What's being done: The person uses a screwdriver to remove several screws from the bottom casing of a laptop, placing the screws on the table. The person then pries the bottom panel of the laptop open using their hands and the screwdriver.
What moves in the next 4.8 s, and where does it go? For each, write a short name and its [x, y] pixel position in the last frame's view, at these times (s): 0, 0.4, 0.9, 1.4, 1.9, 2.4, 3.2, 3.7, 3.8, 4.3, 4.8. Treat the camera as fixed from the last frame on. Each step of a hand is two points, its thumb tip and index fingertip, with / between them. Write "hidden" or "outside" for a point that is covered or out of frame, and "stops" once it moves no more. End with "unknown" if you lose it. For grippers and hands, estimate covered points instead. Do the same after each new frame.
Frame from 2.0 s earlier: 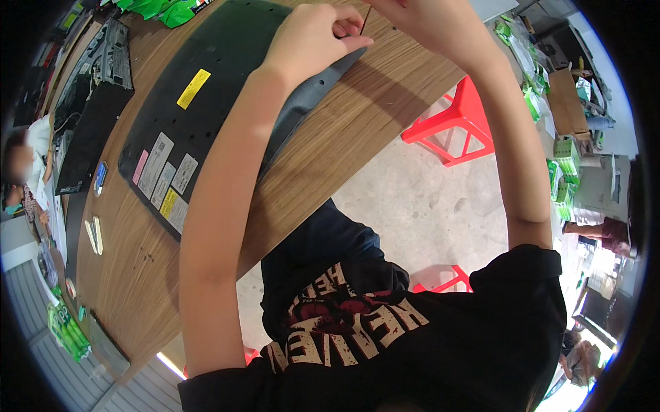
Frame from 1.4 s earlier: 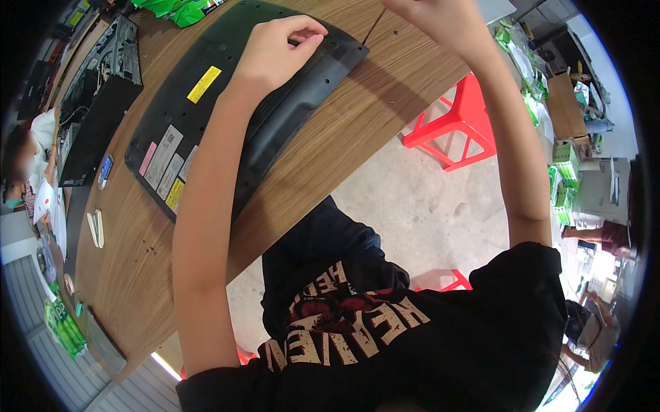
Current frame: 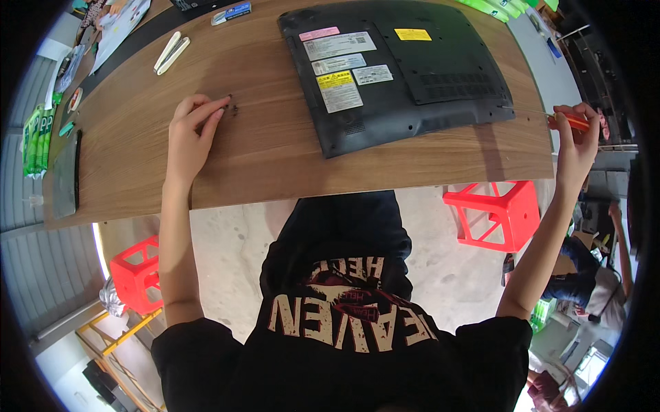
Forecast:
screwdriver with yellow and red handle: [560, 122] [571, 116] [550, 83] [547, 82] [547, 80] [546, 77] [540, 71] [540, 71] [539, 68] [534, 63] [539, 66]
left hand: [218, 111]/[225, 99] [223, 113]/[234, 96] [238, 160]/[243, 145] [235, 159]/[242, 148] [236, 159]/[240, 149] [236, 159]/[240, 149] [233, 159]/[240, 147] [233, 162]/[239, 150] [231, 164]/[237, 154] [482, 71]/[487, 64] [495, 83]/[497, 80]
right hand: [560, 111]/[570, 105] [567, 107]/[577, 99] [546, 74]/[560, 68] [545, 74]/[557, 70] [543, 73]/[556, 70] [555, 60]/[556, 67] [552, 57]/[552, 49] [556, 63]/[557, 56] [557, 59]/[557, 49] [548, 55]/[548, 46] [546, 59]/[552, 47]

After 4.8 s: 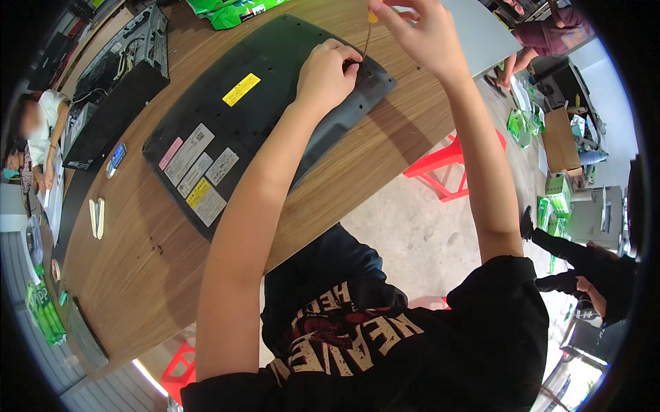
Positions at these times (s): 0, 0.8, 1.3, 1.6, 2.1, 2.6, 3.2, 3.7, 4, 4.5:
screwdriver with yellow and red handle: [372, 18] [382, 18] [383, 13] [379, 21] [367, 20] [378, 17] [390, 14] [384, 18] [390, 15] [389, 64]
right hand: [374, 3]/outside [381, 9]/outside [379, 7]/outside [380, 5]/outside outside [382, 6]/outside outside [394, 3]/outside [394, 1]/outside [373, 65]/[389, 75]

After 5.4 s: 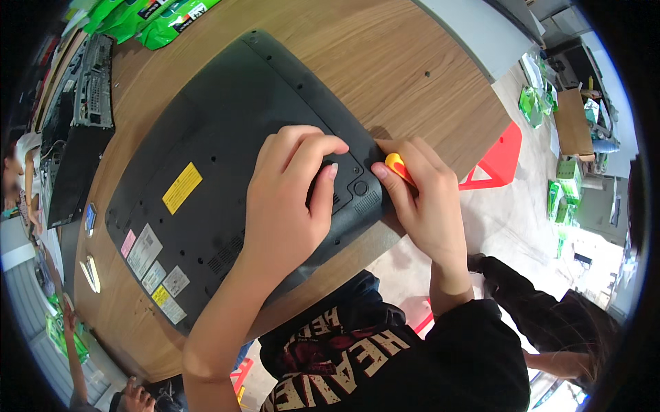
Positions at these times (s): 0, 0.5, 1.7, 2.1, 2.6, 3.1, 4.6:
screwdriver with yellow and red handle: [398, 167] [407, 153] [277, 232] [295, 172] [305, 162] [354, 112] [420, 255]
left hand: [326, 167]/[338, 150] [336, 159]/[336, 144] [265, 303]/[243, 283] [261, 306]/[248, 284] [253, 306]/[239, 282] [270, 305]/[249, 279] [264, 323]/[270, 322]
right hand: [374, 171]/[384, 154] [387, 154]/[393, 147] [306, 349]/[267, 166] [349, 233]/[308, 130] [386, 214]/[310, 123] [477, 108]/[353, 69] [415, 247]/[415, 251]

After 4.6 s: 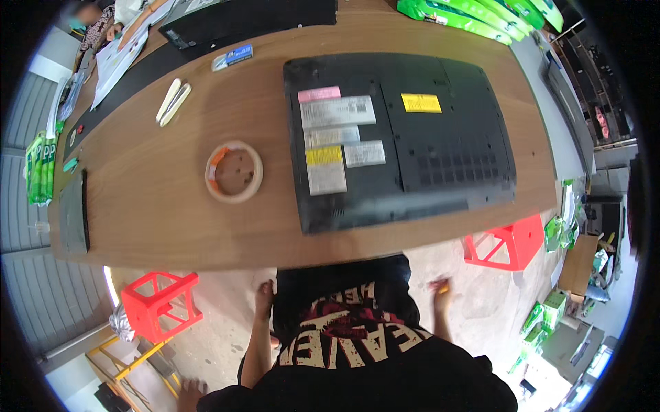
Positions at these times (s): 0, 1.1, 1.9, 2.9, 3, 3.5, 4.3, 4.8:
screwdriver with yellow and red handle: [440, 286] hidden [535, 196] [537, 203] [539, 205] [542, 210] [534, 204] [530, 199]
black laptop: [397, 139] [397, 139] [397, 139] [394, 170] [395, 174] [398, 182] [383, 162] [383, 156]
left hand: [271, 280]/[273, 283] [265, 259]/[263, 258] [286, 241]/[287, 225] [303, 257]/[284, 239] [298, 258]/[283, 245] [306, 283]/[287, 263] [285, 273]/[266, 260] [285, 259]/[267, 251]
right hand: [440, 278]/[438, 281] [415, 258]/[414, 254] [526, 187]/[527, 177] [530, 199]/[531, 193] [531, 199]/[533, 193] [533, 214]/[539, 205] [525, 200]/[521, 199] [523, 196]/[517, 194]

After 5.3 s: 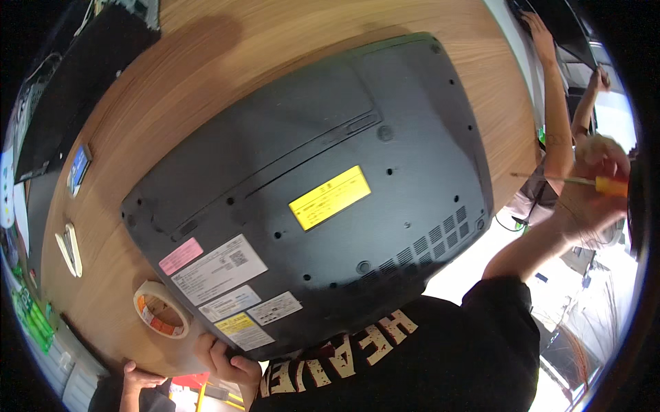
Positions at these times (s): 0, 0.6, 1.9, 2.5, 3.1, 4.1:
screwdriver with yellow and red handle: [596, 183] [542, 62] [532, 68] [541, 116] [544, 123] [548, 134]
black laptop: [309, 211] [303, 200] [310, 186] [314, 190] stops
left hand: [233, 359]/[224, 337] [216, 350]/[211, 335] [222, 339]/[218, 328] [225, 336]/[218, 325] stops
right hand: [629, 204]/[609, 137] [563, 47]/[545, 51] [546, 64]/[546, 44] [554, 107]/[558, 95] [564, 94]/[553, 104] [565, 124]/[563, 99]

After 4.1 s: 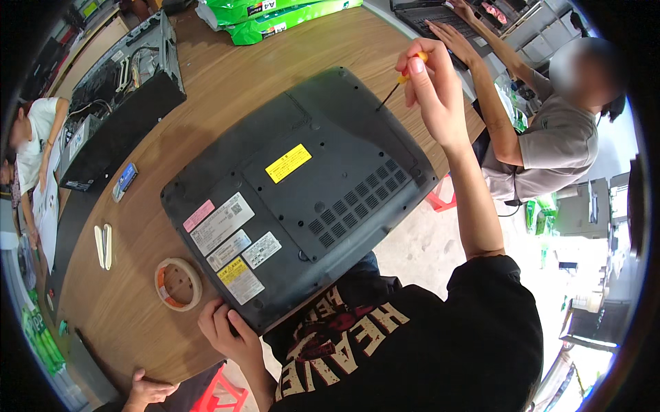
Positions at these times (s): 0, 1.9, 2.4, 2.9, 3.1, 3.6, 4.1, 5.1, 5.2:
screwdriver with yellow and red handle: [404, 76] [409, 76] [407, 77] [406, 67] [406, 65] [409, 72] [410, 67] [412, 54] [411, 54]
black laptop: [294, 194] [294, 197] [292, 196] [292, 196] [293, 196] [292, 197] [297, 195] [329, 196] [329, 196]
left hand: [228, 311]/[226, 307] [231, 311]/[228, 307] [230, 311]/[228, 307] [231, 311]/[228, 306] [229, 312]/[228, 307] [231, 311]/[228, 307] [227, 312]/[225, 306] [396, 52]/[364, 34] [395, 44]/[374, 33]
right hand: [406, 62]/[403, 50] [408, 61]/[415, 45] [402, 65]/[414, 46] [403, 61]/[417, 38] [401, 61]/[415, 35] [400, 65]/[411, 52] [379, 54]/[389, 69] [384, 27]/[364, 23] [383, 30]/[360, 24]

